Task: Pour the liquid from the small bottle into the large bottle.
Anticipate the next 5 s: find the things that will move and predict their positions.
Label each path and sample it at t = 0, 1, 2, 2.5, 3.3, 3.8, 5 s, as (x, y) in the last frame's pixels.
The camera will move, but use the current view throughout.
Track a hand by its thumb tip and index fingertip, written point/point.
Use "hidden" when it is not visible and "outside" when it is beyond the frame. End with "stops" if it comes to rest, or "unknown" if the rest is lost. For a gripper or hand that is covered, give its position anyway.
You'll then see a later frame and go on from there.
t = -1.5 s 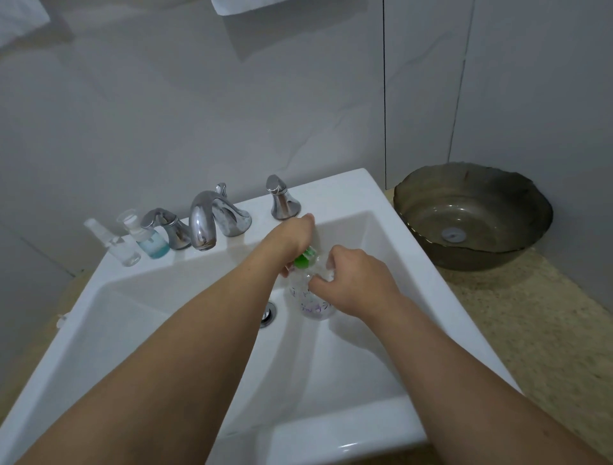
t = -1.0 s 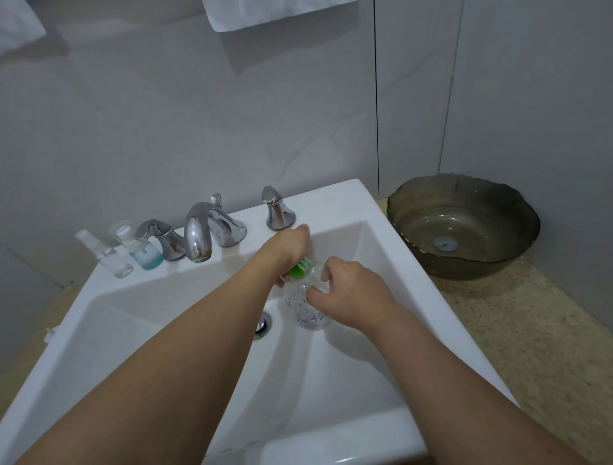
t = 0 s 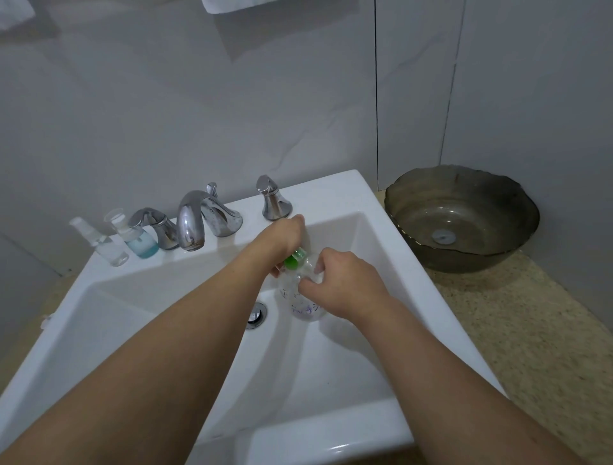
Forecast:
left hand: (294, 224)/(299, 248) (297, 218)/(299, 248) (307, 220)/(303, 250) (298, 227)/(303, 250) (295, 222)/(297, 253) (293, 225)/(298, 251) (287, 234)/(296, 250)

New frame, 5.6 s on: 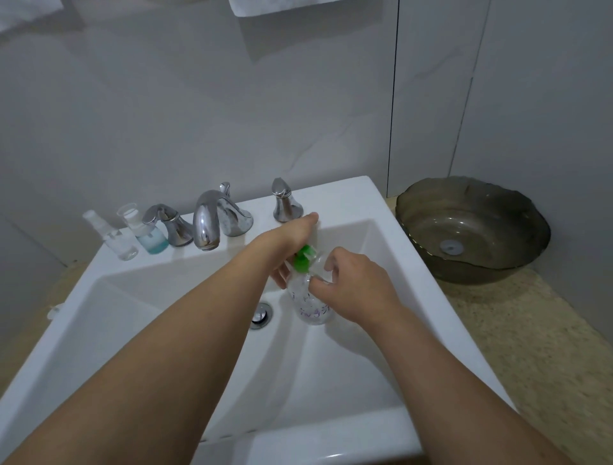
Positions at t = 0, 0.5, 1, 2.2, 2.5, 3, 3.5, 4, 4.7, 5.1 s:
left hand: (315, 219)/(311, 258) (300, 234)/(307, 255) (322, 220)/(311, 261) (313, 223)/(311, 260) (311, 225)/(310, 259) (297, 233)/(307, 251) (312, 222)/(313, 257) (298, 229)/(306, 252) (313, 216)/(308, 256) (304, 224)/(306, 254)

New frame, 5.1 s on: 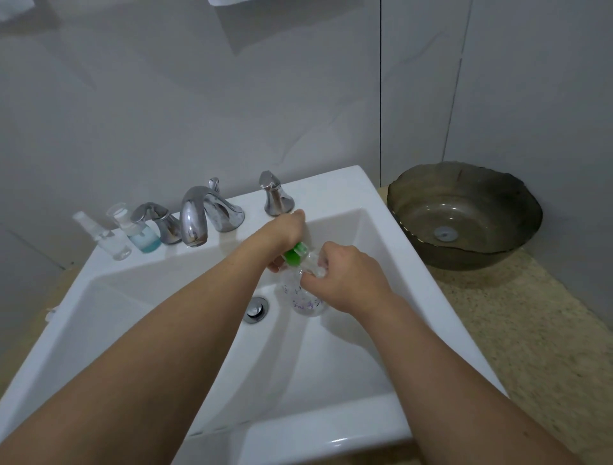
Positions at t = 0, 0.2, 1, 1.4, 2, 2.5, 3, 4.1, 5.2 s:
left hand: (295, 217)/(299, 246) (287, 224)/(296, 241) (307, 204)/(304, 247) (295, 214)/(301, 244) (307, 211)/(302, 249) (300, 219)/(302, 247) (289, 227)/(297, 239) (306, 209)/(300, 245) (314, 203)/(304, 246)

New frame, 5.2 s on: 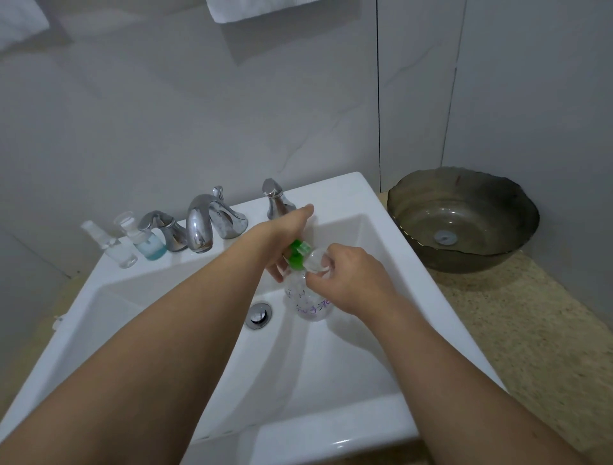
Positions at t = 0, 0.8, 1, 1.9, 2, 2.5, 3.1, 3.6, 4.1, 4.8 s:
left hand: (316, 209)/(306, 251) (290, 237)/(300, 247) (294, 235)/(303, 249) (293, 231)/(301, 243) (293, 232)/(301, 245) (296, 235)/(303, 248) (300, 221)/(303, 250) (291, 234)/(303, 246) (307, 213)/(306, 253) (294, 240)/(303, 249)

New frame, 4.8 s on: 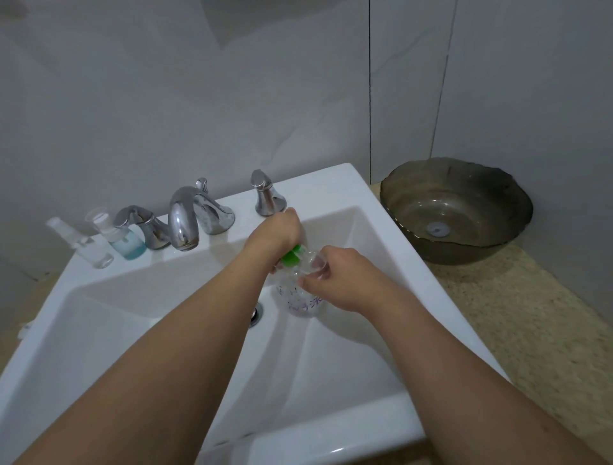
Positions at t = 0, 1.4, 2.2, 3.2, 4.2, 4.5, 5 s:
left hand: (285, 235)/(294, 244) (287, 239)/(294, 246) (290, 211)/(297, 241) (303, 200)/(295, 247) (307, 208)/(294, 249) (304, 217)/(298, 246) (284, 224)/(293, 240)

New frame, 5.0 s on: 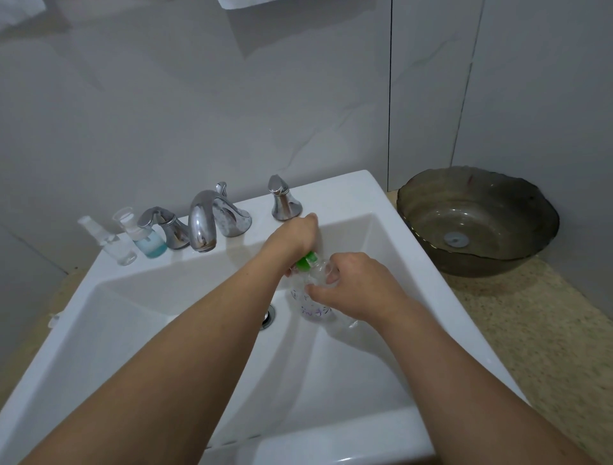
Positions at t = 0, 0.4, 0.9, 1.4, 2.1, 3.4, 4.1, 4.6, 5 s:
left hand: (299, 229)/(308, 245) (322, 209)/(312, 254) (310, 229)/(314, 251) (310, 217)/(316, 251) (307, 226)/(313, 251) (306, 222)/(317, 248) (316, 201)/(312, 248) (307, 210)/(314, 245) (317, 200)/(313, 252)

